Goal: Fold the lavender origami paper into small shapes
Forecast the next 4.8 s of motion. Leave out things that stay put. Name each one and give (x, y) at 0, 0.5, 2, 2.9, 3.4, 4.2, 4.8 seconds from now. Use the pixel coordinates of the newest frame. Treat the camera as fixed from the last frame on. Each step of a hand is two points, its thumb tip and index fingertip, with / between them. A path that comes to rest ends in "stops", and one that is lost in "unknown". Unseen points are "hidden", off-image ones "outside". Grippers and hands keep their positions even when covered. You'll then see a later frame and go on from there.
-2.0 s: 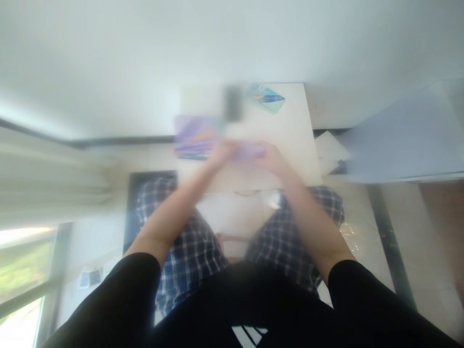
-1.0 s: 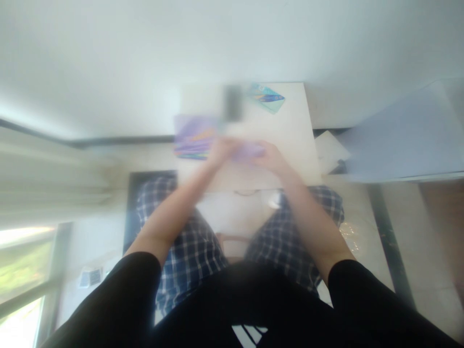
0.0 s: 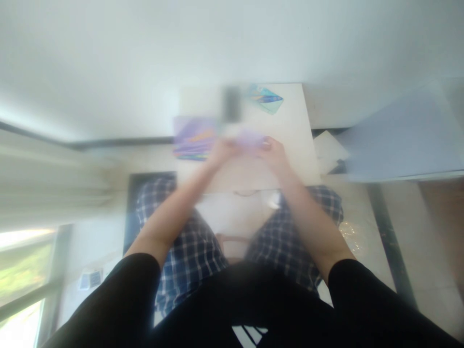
lavender origami paper: (249, 141) (250, 138) (253, 133) (246, 147) (241, 150) stops
left hand: (248, 147)/(242, 149) (246, 150)/(243, 142) (248, 146)/(245, 134) (241, 139)/(241, 149) (237, 134)/(239, 143) (235, 135)/(238, 142) (239, 136)/(237, 144)
right hand: (249, 150)/(255, 145) (250, 147)/(258, 141) (258, 140)/(254, 139) (254, 144)/(253, 145) (246, 155)/(240, 150) stops

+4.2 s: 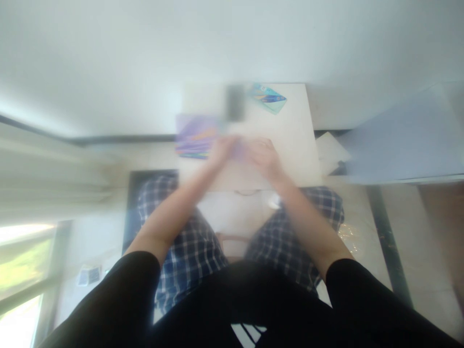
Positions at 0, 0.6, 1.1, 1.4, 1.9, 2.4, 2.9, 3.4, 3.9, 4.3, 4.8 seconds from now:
lavender origami paper: (240, 151) (241, 150) (243, 152) (243, 152) (244, 153) (244, 154) (245, 158) (250, 147) (251, 146) (260, 145) (252, 148)
left hand: (237, 135)/(240, 141) (242, 136)/(239, 144) (244, 137)/(244, 143) (244, 137)/(244, 145) (248, 147)/(244, 145) (243, 142)/(245, 147) (245, 141)/(246, 149) (249, 143)/(246, 144) (241, 142)/(242, 140) (249, 150)/(252, 149) (250, 151)/(246, 147)
right hand: (246, 157)/(241, 153) (247, 156)/(240, 152) (245, 152)/(246, 155) (247, 153)/(247, 155) (248, 151)/(248, 156) (249, 151)/(249, 158) (246, 150)/(249, 163) (254, 141)/(252, 151) (257, 139)/(252, 149) (259, 138)/(255, 149) (253, 143)/(249, 150)

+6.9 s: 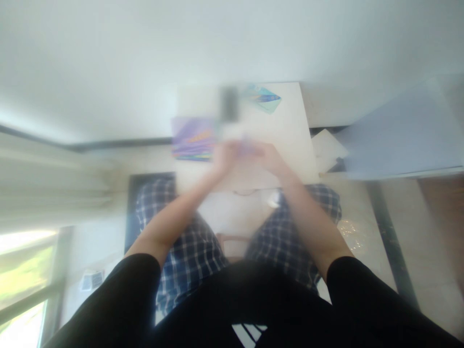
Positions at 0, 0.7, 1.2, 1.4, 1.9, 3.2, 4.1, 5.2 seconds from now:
lavender origami paper: (246, 147) (248, 148) (248, 148) (248, 149) (247, 150) (248, 153) (247, 157) (246, 161)
left hand: (237, 144)/(240, 148) (240, 146)/(243, 148) (246, 154)/(245, 152) (245, 154)/(244, 153) (246, 154)/(244, 154) (245, 151)/(244, 150) (244, 156)/(242, 157) (243, 155)/(243, 150)
right hand: (243, 158)/(240, 147) (243, 155)/(243, 153) (245, 156)/(245, 153) (244, 159)/(244, 154) (245, 159)/(245, 155) (248, 161)/(244, 158) (246, 164)/(244, 163) (250, 168)/(245, 168)

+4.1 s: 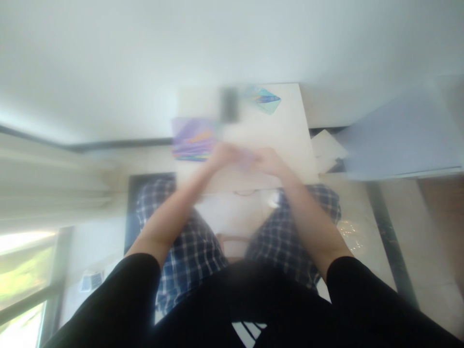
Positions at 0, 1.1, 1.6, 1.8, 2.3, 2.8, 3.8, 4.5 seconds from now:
lavender origami paper: (246, 158) (246, 161) (244, 161) (244, 159) (244, 151) (247, 151) stops
left hand: (244, 157)/(242, 158) (243, 155)/(242, 150) (243, 152)/(239, 153) (242, 145)/(237, 151) (245, 155)/(241, 152) (243, 146)/(240, 150) (242, 154)/(238, 155) (245, 163)/(242, 161)
right hand: (246, 164)/(244, 163) (249, 168)/(245, 168) (247, 168)/(246, 168) (244, 166)/(243, 164) (244, 160)/(250, 149) (243, 153)/(253, 146) (253, 146)/(252, 133) (251, 155)/(250, 137)

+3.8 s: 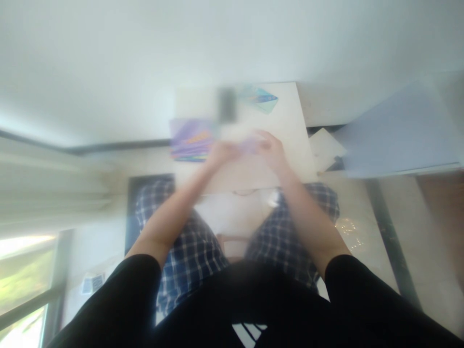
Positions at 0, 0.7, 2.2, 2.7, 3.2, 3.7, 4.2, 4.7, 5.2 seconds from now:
left hand: (241, 154)/(237, 155) (244, 163)/(241, 161) (235, 142)/(233, 139) (239, 148)/(239, 146) (234, 148)/(233, 145) (231, 147)/(234, 144) (238, 148)/(239, 143) stops
right hand: (251, 146)/(251, 133) (250, 155)/(249, 137) (243, 161)/(246, 158) (247, 146)/(247, 151) (250, 144)/(246, 149) (246, 152)/(241, 146) (244, 149)/(243, 143) (243, 153)/(240, 148) (246, 147)/(247, 148)

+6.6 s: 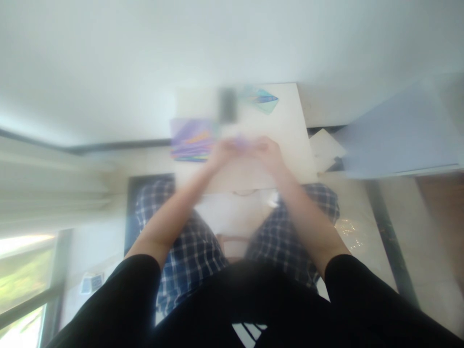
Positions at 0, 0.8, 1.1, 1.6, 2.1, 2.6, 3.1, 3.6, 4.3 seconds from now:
left hand: (242, 152)/(242, 147) (238, 151)/(239, 151) (243, 147)/(243, 154) (238, 146)/(233, 143) (242, 150)/(239, 143) stops
right hand: (246, 150)/(253, 144) (248, 156)/(249, 148) (249, 152)/(247, 153) (247, 144)/(249, 148) (247, 144)/(245, 144) (245, 146)/(245, 145) (251, 140)/(250, 144) (248, 147)/(248, 137) (249, 144)/(247, 141)

